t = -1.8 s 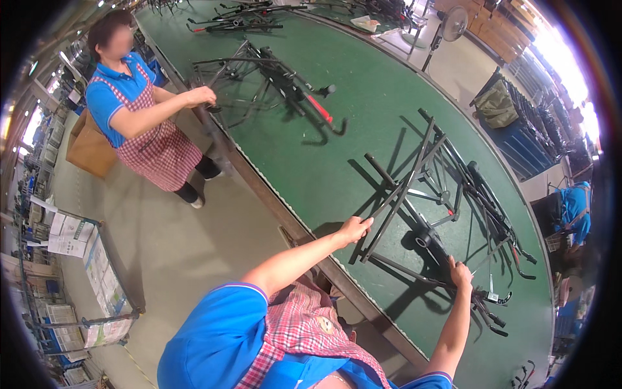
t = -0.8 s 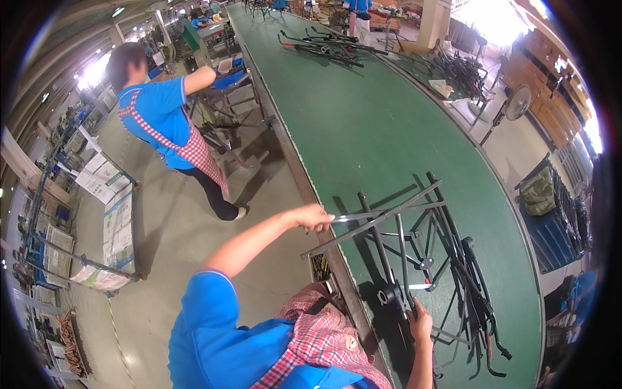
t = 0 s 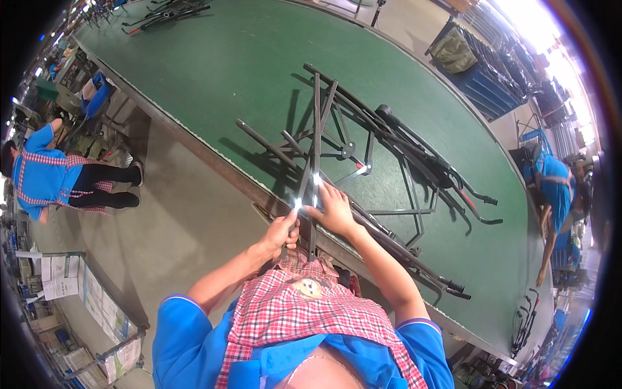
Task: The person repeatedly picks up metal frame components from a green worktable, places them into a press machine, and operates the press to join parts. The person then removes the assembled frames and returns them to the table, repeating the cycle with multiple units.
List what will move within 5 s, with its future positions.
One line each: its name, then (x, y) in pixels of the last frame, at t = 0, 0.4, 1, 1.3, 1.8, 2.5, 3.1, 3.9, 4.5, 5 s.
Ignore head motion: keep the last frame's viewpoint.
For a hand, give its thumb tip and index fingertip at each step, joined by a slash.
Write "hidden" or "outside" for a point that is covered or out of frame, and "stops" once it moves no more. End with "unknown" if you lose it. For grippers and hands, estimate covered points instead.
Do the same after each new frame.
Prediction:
black folding metal stroller frame: (360, 175) (361, 177) (358, 172) (369, 168) (362, 173) (168, 291) (240, 341) (243, 359) (241, 365) (241, 358)
left hand: (292, 209)/(296, 225) (330, 219)/(331, 229) (313, 195)/(319, 194) (291, 181)/(300, 181) (273, 165)/(291, 163) (160, 239)/(174, 260) (272, 340)/(262, 332) (276, 358)/(262, 350) outside (248, 384)/(258, 378)
right hand: (311, 208)/(323, 180) (387, 147)/(385, 134) (337, 219)/(328, 177) (326, 215)/(322, 165) (317, 224)/(345, 160) (143, 294)/(187, 319) (224, 350)/(241, 364) (237, 375)/(248, 382) (237, 379)/(249, 386) (240, 373)/(248, 374)

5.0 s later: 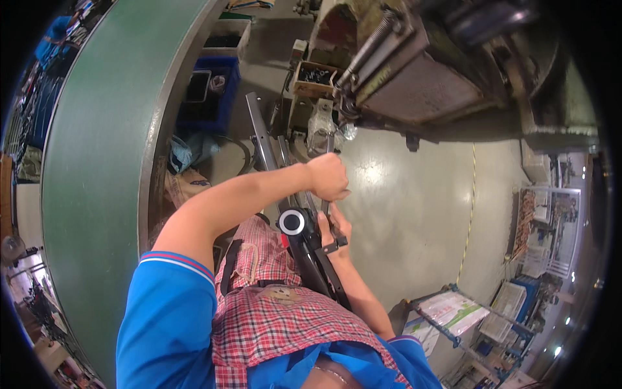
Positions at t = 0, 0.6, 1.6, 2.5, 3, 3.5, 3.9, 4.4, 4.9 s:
black folding metal stroller frame: (299, 219) (298, 209) (301, 212) (302, 222) (316, 220) (334, 211) (331, 214) (332, 213) (334, 197)
left hand: (346, 194)/(331, 185) (314, 77)/(313, 76) (339, 134)/(331, 132) (318, 264)/(319, 257) (330, 265)/(327, 264) (346, 262)/(340, 254) (346, 265)/(341, 257) (349, 261)/(344, 254) (357, 262)/(351, 252)
right hand: (322, 212)/(327, 200) (321, 221)/(332, 202) (319, 215)/(330, 196) (322, 214)/(336, 191) (341, 227)/(339, 219) (348, 130)/(348, 133) (343, 134)/(340, 132) (340, 135)/(336, 131) (344, 88)/(345, 84)

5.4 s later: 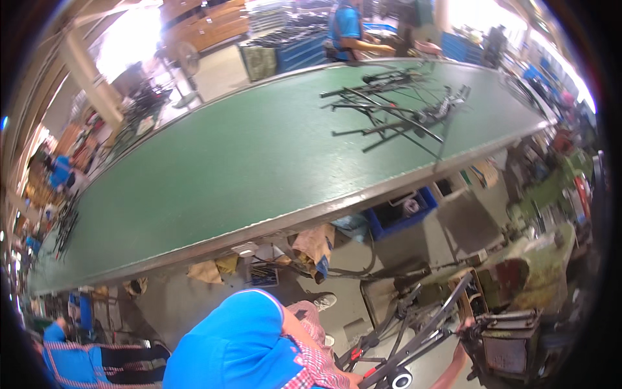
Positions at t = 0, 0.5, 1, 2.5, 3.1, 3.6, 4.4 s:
black folding metal stroller frame: (403, 350) (393, 359) (390, 375) (405, 388) (411, 379) (422, 386) (373, 384)
left hand: outside/(359, 388) outside outside (426, 323)/(456, 320) (427, 316)/(459, 309) (440, 315)/(473, 309) (382, 359)/(372, 358)
right hand: (466, 318)/(465, 318) (448, 331)/(442, 331) (419, 354)/(426, 345) outside outside outside outside

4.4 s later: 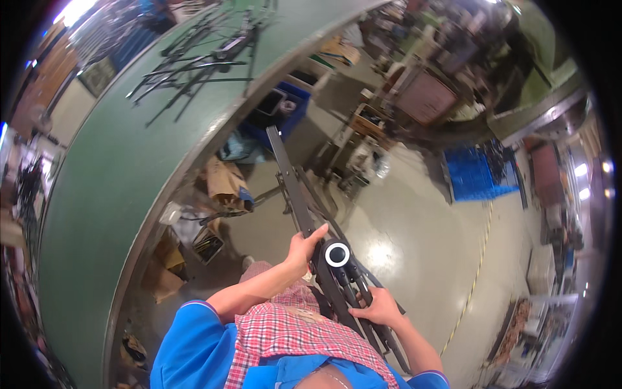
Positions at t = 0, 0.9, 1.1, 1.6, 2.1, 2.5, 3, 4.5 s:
black folding metal stroller frame: (328, 248) (90, 267) (100, 268) (89, 247) (99, 231) stops
left hand: (326, 226)/(321, 233) (120, 313)/(119, 304) (141, 318)/(140, 313) (67, 294)/(65, 291) (257, 250)/(259, 235) (260, 236)/(257, 224) (266, 234)/(263, 221) (281, 230)/(276, 221)
right hand: (351, 312)/(362, 299) (114, 266)/(111, 265) (135, 275)/(130, 274) (259, 260)/(256, 252) (356, 216)/(357, 213) (377, 171)/(379, 169) (374, 182)/(376, 180) (370, 179)/(373, 175)

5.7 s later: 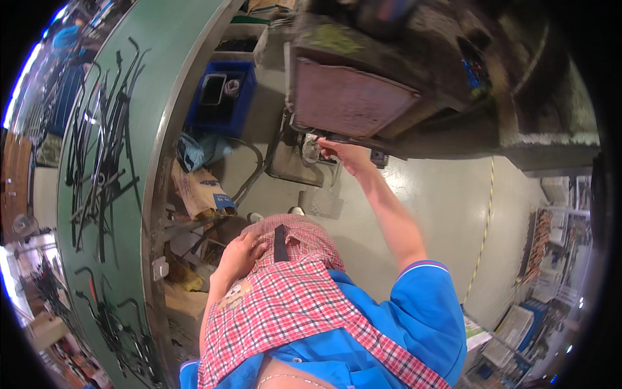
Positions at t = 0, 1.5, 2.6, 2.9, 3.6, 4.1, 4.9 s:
black folding metal stroller frame: (102, 156) (102, 156) (78, 216) (80, 217) (87, 211) (75, 219) (79, 216)
left hand: (264, 246)/(259, 234) (155, 208)/(153, 206) (128, 304)/(140, 305) (126, 307)/(137, 307) (130, 239)/(138, 231) (113, 207)/(124, 204) (129, 236)/(128, 229)
right hand: (318, 141)/(316, 141) (156, 180)/(141, 172) (128, 191)/(123, 195) (137, 185)/(132, 194) (129, 185)/(129, 189) (88, 214)/(78, 219) (116, 217)/(102, 230)

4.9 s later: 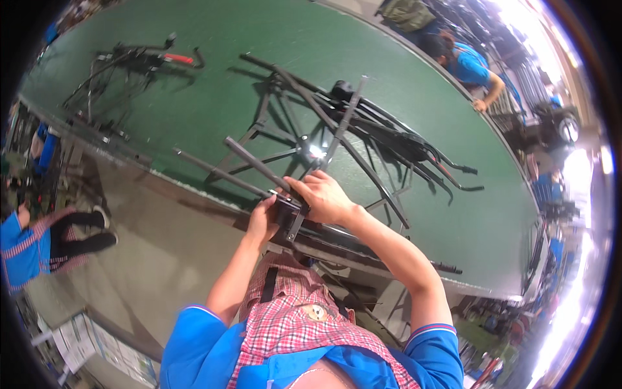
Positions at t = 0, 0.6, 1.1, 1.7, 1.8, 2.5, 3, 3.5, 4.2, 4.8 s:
black folding metal stroller frame: (330, 160) (276, 228) (161, 387) (242, 376) (251, 379) outside outside (270, 385) outside outside
left hand: (272, 199)/(281, 193) (195, 233)/(219, 218) (80, 356)/(103, 379) (269, 357)/(260, 353) (275, 360)/(264, 355) (282, 378)/(270, 372) (287, 368)/(288, 360) (352, 381)/(358, 383) (350, 387)/(357, 386) outside
right hand: (305, 213)/(291, 177) (185, 289)/(172, 277) outside (253, 375)/(267, 382) (259, 380)/(271, 386) outside (264, 386)/outside (265, 384)/outside (269, 383)/(279, 388) (267, 388)/(270, 388)

